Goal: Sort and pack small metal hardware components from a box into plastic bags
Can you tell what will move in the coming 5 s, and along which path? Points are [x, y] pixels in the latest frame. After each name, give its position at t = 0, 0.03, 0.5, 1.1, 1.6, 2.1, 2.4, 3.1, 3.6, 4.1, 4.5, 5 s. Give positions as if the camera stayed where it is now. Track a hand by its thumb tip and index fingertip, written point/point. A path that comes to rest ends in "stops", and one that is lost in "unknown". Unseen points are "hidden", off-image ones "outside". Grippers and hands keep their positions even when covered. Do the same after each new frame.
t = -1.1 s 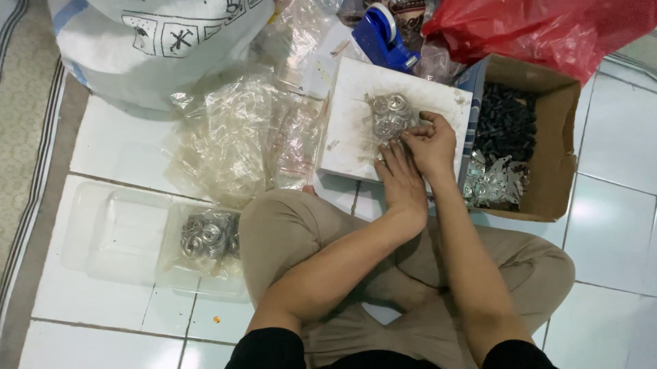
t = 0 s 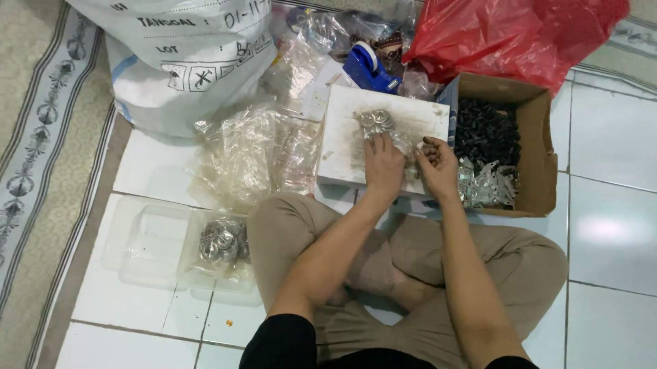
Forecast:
clear plastic bag of metal rings: [380, 127] [379, 126] [401, 155] [404, 150] [412, 143] [404, 150] [407, 149] [378, 146] [212, 241] [215, 242] [215, 239] [227, 239]
left hand: [393, 153]/[390, 150] [393, 150]/[390, 149] [383, 141]/[385, 139] [399, 147]/[385, 142] [404, 158]/[408, 130] [403, 168]/[400, 137] [405, 167]/[389, 125] [368, 164]/[362, 147] [217, 267]/[202, 256] [232, 256]/[205, 241] [251, 267]/[222, 241] [251, 215]/[244, 198]
right hand: [417, 152]/[425, 138] [418, 152]/[426, 138] [412, 167]/[422, 160] [415, 150]/[421, 141] [425, 143]/[424, 124] [392, 162]/[408, 136] [428, 154]/[435, 138] [396, 151]/[395, 148] [220, 225]/[216, 222] [237, 241]/[240, 238] [232, 252]/[229, 245] [305, 269]/[295, 247]

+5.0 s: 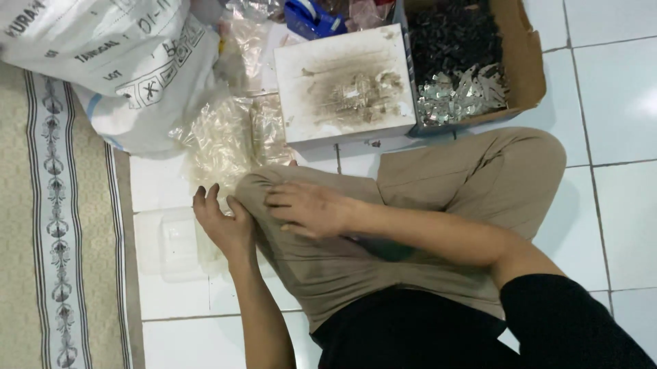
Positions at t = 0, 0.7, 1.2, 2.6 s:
left hand: [229, 198]/[215, 185] [429, 91]/[429, 89] [422, 107]/[422, 106] [433, 87]/[438, 91]
right hand: [277, 231]/[267, 214] [447, 92]/[441, 88] [445, 96]/[437, 87] [445, 92]/[440, 96]

